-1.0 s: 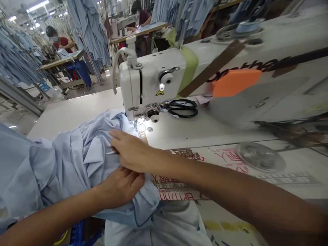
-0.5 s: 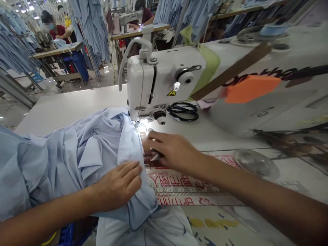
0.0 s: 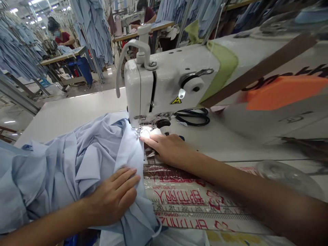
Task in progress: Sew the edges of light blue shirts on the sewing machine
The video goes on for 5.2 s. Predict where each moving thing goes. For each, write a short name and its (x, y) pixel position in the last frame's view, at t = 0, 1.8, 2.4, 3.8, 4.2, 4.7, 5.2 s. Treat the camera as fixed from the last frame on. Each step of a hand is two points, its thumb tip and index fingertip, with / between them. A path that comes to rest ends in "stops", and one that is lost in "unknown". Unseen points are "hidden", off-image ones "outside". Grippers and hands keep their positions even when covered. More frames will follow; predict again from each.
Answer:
light blue shirt: (90, 161) (92, 158) (93, 161) (93, 161) (93, 162) (94, 150) (96, 143)
small black thread snips: (153, 154) (157, 138) (162, 173) (160, 160) (160, 161) (162, 163) (166, 203)
left hand: (132, 194)/(137, 192) (134, 201)/(136, 197) (135, 205)/(136, 203) (148, 215)/(146, 212) (147, 215)/(146, 215) (140, 176)/(141, 176) (138, 168)/(139, 169)
right hand: (158, 147)/(142, 139) (163, 137)/(156, 136) (157, 162)/(140, 157) (160, 154)/(142, 147) (161, 154)/(142, 147) (161, 154)/(144, 150) (155, 207)/(155, 190)

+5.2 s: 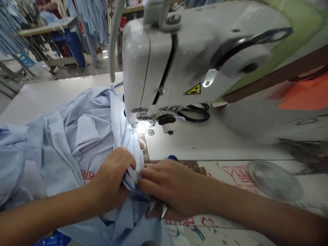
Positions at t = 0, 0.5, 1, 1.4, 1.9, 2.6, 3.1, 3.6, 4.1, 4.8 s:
light blue shirt: (85, 140) (78, 146) (77, 150) (75, 148) (76, 145) (81, 141) (71, 145) (73, 140) (77, 140) (74, 136)
small black thread snips: (160, 207) (152, 226) (156, 158) (140, 151) (153, 156) hidden hidden hidden (156, 183) (152, 164)
left hand: (131, 169)/(133, 171) (133, 184)/(128, 186) (130, 181)/(137, 179) (123, 155)/(127, 152) (128, 169)/(132, 168) (132, 163)/(135, 162) (128, 164)/(129, 163) (126, 162)/(127, 160) (131, 165)/(131, 163) (135, 148)/(138, 144)
right hand: (148, 212)/(148, 192) (137, 229)/(140, 206) (160, 154)/(143, 146) (141, 151)/(135, 148) (156, 145)/(139, 141) (157, 143)/(137, 139) (160, 159)/(140, 153) (148, 169)/(126, 166) (147, 176)/(139, 165) (154, 154)/(146, 153)

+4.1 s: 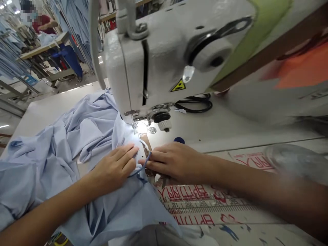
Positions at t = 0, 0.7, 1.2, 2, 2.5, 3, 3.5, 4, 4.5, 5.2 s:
light blue shirt: (79, 147) (76, 143) (77, 139) (76, 142) (74, 141) (74, 138) (72, 139) (74, 140) stops
small black thread snips: (162, 180) (157, 161) (172, 208) (151, 170) (153, 178) (161, 180) (151, 146) (145, 135) (144, 131) (145, 130)
left hand: (134, 164)/(135, 163) (136, 146)/(140, 142) (113, 180)/(112, 157) (134, 172)/(140, 163) (134, 175)/(140, 169) (133, 152)/(132, 153) (135, 168)/(142, 158) (136, 165)/(141, 158) (137, 161)/(138, 158) (135, 156)/(140, 154)
right hand: (152, 173)/(143, 164) (157, 150)/(149, 151) (171, 190)/(145, 182) (146, 155)/(146, 154) (146, 163)/(143, 161) (150, 176)/(145, 163) (148, 148)/(135, 143) (139, 142)/(146, 141) (136, 137)/(141, 133) (142, 131)/(147, 128)

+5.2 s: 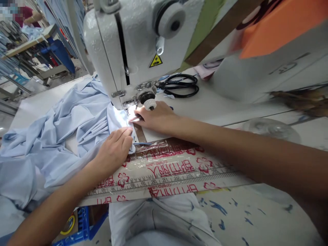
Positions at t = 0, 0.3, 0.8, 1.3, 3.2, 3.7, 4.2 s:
light blue shirt: (69, 126) (61, 127) (59, 133) (62, 131) (66, 129) (66, 126) (67, 131)
small black thread snips: (137, 118) (143, 129) (142, 131) (140, 129) hidden (143, 123) (143, 123)
left hand: (127, 141)/(133, 139) (115, 126)/(114, 130) (117, 128)/(116, 128) (121, 132)/(120, 132) (130, 144)/(133, 141) stops
right hand: (135, 119)/(139, 116) (140, 126)/(134, 127) (137, 126)/(135, 128) (131, 130)/(128, 131) unknown

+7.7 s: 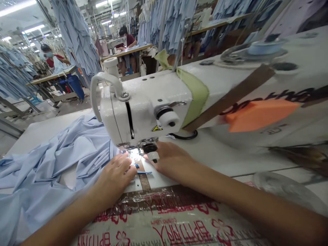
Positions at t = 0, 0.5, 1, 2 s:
left hand: (132, 172)/(134, 170) (130, 174)/(136, 173) (129, 165)/(127, 164) (130, 167)/(130, 166)
right hand: (147, 153)/(148, 154) (147, 157)/(148, 157) (136, 164)/(136, 157) (136, 168)/(137, 163)

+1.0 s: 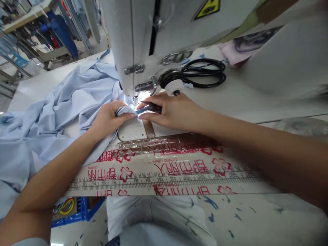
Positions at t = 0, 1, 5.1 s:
light blue shirt: (64, 111) (63, 112) (54, 106)
left hand: (133, 115)/(131, 115) (134, 117)/(134, 116) (133, 122)/(135, 108)

